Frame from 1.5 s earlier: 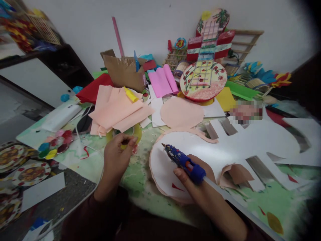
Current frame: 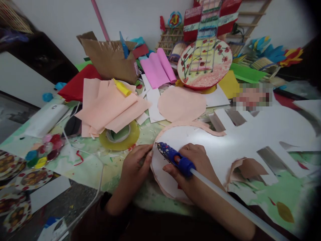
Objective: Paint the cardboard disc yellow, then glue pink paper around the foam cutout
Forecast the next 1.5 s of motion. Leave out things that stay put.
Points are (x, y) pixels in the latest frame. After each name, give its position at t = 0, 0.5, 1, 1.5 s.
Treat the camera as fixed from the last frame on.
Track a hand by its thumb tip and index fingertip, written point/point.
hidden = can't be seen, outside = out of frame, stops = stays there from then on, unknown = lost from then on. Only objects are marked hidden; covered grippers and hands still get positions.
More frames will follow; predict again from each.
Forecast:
blue hot glue gun: (176, 159) (173, 160) (177, 163) (200, 163)
left hand: (151, 151)/(155, 147) (151, 152)/(155, 146) (150, 150)/(154, 147) (155, 144)/(155, 145)
right hand: (162, 162)/(179, 170) (157, 162)/(176, 171) (161, 167)/(179, 176) (189, 165)/(190, 174)

